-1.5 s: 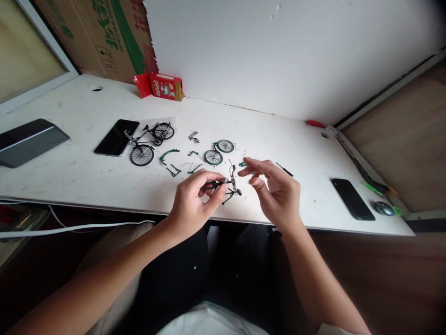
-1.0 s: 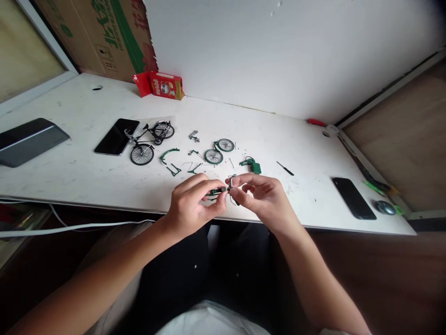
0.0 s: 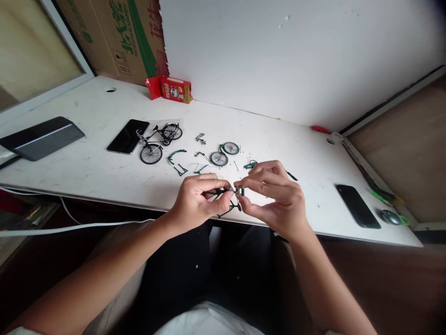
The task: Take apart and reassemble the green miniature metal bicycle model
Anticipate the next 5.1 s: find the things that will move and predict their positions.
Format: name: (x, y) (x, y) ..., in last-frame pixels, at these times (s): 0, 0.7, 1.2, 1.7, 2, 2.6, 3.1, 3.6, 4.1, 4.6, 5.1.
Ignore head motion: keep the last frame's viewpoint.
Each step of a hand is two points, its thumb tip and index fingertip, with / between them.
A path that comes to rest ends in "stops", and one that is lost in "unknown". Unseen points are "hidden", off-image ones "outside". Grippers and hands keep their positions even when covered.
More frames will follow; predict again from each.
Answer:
green miniature bicycle frame with handlebars: (226, 197) (226, 194) (220, 195) (210, 176) (230, 180) (224, 161) (220, 160) (185, 126) (184, 129) (216, 178) (210, 179)
small curved green fender: (221, 148) (221, 148) (221, 148) (221, 148) (221, 148) (221, 148) (221, 148) (221, 148) (214, 144) (233, 132) (243, 151)
left hand: (233, 193)/(234, 193) (232, 193)/(235, 190) (230, 192)/(231, 193) (210, 157)/(210, 164) (222, 173)/(221, 180) (207, 160)/(211, 170) (209, 158)/(211, 168) (171, 130)/(177, 139) (171, 130)/(175, 142) (215, 178)/(211, 185) (204, 178)/(198, 184)
right hand: (238, 195)/(234, 186) (243, 198)/(234, 194) (239, 196)/(231, 192) (226, 174)/(226, 166) (237, 171)/(235, 177) (220, 162)/(218, 160) (223, 160)/(225, 167) (233, 155)/(231, 157) (219, 143)/(213, 144) (230, 137)/(232, 132) (238, 160)/(239, 163)

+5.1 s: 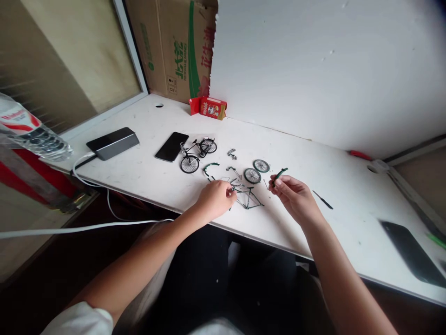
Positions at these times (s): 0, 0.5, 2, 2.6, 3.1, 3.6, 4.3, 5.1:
green miniature bicycle frame with handlebars: (246, 197) (246, 199) (253, 203) stops
small curved green fender: (279, 174) (284, 193) (239, 162) (238, 163) (260, 173) (261, 175) (247, 179) (255, 181)
miniature spoked wheel with green rim: (252, 175) (252, 175) (252, 176) (259, 164) (252, 180) (251, 184) (249, 189) (251, 190)
left hand: (236, 194)/(231, 199) (242, 188)/(238, 195) (233, 166)/(229, 170) (235, 169)/(232, 171) (246, 180)/(242, 179) (246, 178)/(243, 182) (247, 185)/(243, 190) (249, 187)/(243, 191)
right hand: (275, 182)/(274, 185) (273, 192)/(271, 192) (251, 174)/(259, 167) (262, 164)/(260, 171) (256, 179)/(254, 187) (253, 183)/(252, 191) (253, 185)/(253, 194) (265, 182)/(266, 201)

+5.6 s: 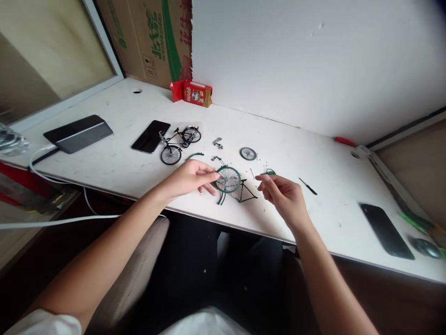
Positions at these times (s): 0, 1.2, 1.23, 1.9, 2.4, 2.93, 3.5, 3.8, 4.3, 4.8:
green miniature bicycle frame with handlebars: (240, 192) (240, 192) (240, 192) (238, 190) (244, 185) (235, 170) (242, 181) (240, 173) (239, 179) (240, 180)
small curved green fender: (224, 167) (243, 212) (244, 212) (248, 208) (246, 202) (246, 185) (254, 188) (256, 190) (250, 192) (250, 190)
miniature spoked wheel with green rim: (227, 179) (248, 227) (249, 227) (254, 223) (249, 216) (246, 197) (255, 200) (259, 201) (254, 205) (254, 205)
left hand: (224, 176)/(221, 181) (214, 200)/(219, 199) (213, 198)/(219, 196) (236, 187)/(228, 184) (244, 182)/(236, 177) (233, 166)/(226, 163) (238, 178)/(233, 173) (240, 171)/(232, 168) (242, 168)/(232, 170) (251, 180)/(240, 177)
right hand: (263, 175)/(255, 182) (250, 212)/(246, 210) (250, 212)/(246, 210) (254, 209)/(251, 207) (251, 203)/(252, 202) (252, 186)/(254, 184) (260, 190)/(259, 186) (262, 189)/(258, 186) (256, 192)/(253, 190) (256, 191)/(254, 189)

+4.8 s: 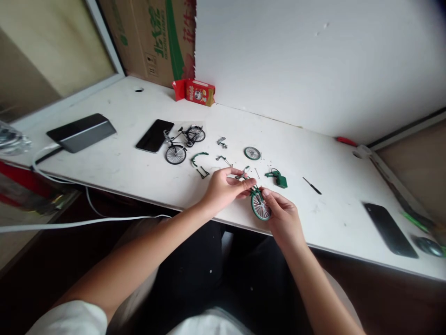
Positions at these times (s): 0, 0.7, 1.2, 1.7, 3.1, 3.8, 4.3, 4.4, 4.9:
green miniature bicycle frame with handlebars: (245, 180) (242, 175) (242, 175) (242, 175) (252, 175) (252, 175) (253, 179) (253, 181) (254, 185)
small curved green fender: (256, 190) (257, 187) (257, 187) (254, 185) (265, 183) (265, 179) (268, 184) (269, 187) (270, 190)
miniature spoked wheel with green rim: (261, 205) (261, 198) (260, 197) (257, 197) (271, 191) stops
left hand: (258, 180)/(246, 176) (203, 162)/(198, 167) (179, 152)/(171, 149) (181, 162)/(166, 145) (253, 174)/(264, 176) (259, 177)/(267, 174) (261, 182)/(273, 156) (261, 184)/(273, 159) (267, 186)/(277, 168)
right hand: (263, 191)/(259, 188) (261, 184)/(263, 184) (260, 184)/(262, 185) (259, 184)/(260, 185) (267, 176)/(260, 174) (270, 179)/(265, 173) (271, 183)/(266, 185) (270, 184)/(264, 187) (269, 187)/(264, 191)

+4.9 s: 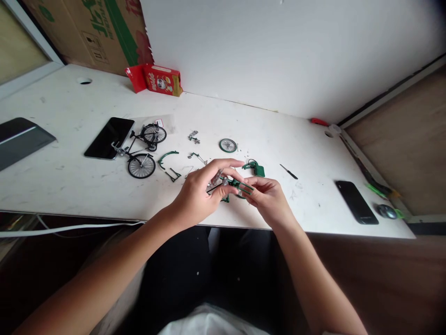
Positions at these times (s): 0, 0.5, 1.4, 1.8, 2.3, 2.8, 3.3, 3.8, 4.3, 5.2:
green miniature bicycle frame with handlebars: (224, 184) (224, 186) (235, 199) (234, 200) (232, 197) (229, 197) (205, 207) (194, 208) (200, 209) (196, 202)
small curved green fender: (243, 187) (244, 187) (252, 188) (252, 186) (246, 192) (243, 192) (222, 197) (210, 198) (213, 204) (204, 194)
left hand: (236, 185)/(244, 165) (238, 188)/(245, 165) (241, 208)/(258, 180) (239, 207)/(253, 185) (242, 192)/(238, 165) (238, 188)/(230, 167) (215, 194)/(205, 178) (202, 196)/(191, 181) (203, 202)/(194, 186) (203, 203)/(184, 172)
right hand: (241, 184)/(238, 188) (242, 185)/(242, 192) (254, 188)/(250, 187) (252, 188)/(250, 186) (246, 197)/(249, 193) (241, 195)/(244, 191) (247, 180)/(242, 173) (229, 165)/(227, 167) (219, 175)/(218, 179) (210, 191)/(203, 194)

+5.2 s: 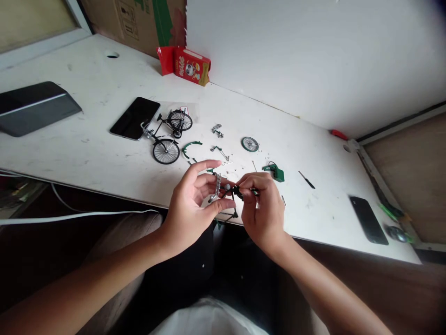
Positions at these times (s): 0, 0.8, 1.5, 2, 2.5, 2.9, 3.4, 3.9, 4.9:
green miniature bicycle frame with handlebars: (226, 197) (222, 194) (219, 201) (219, 202) (226, 205) (233, 206) (232, 210) (229, 212) (232, 215)
small curved green fender: (240, 191) (235, 192) (240, 196) (239, 199) (240, 202) (241, 203) (242, 205) (243, 208) (246, 214)
left hand: (240, 200)/(220, 165) (234, 197)/(220, 168) (237, 207)/(223, 176) (233, 204)/(232, 180) (230, 204)/(235, 189) (231, 206)/(245, 198) (226, 207)/(234, 211) (225, 212)/(225, 211) (228, 217)/(224, 212)
right hand: (246, 188)/(241, 190) (243, 185)/(239, 186) (246, 194)/(243, 192) (247, 198)/(241, 196) (249, 199)/(241, 198) (251, 202)/(241, 203) (250, 204)/(241, 204) (250, 211)/(245, 206) (251, 215)/(250, 214)

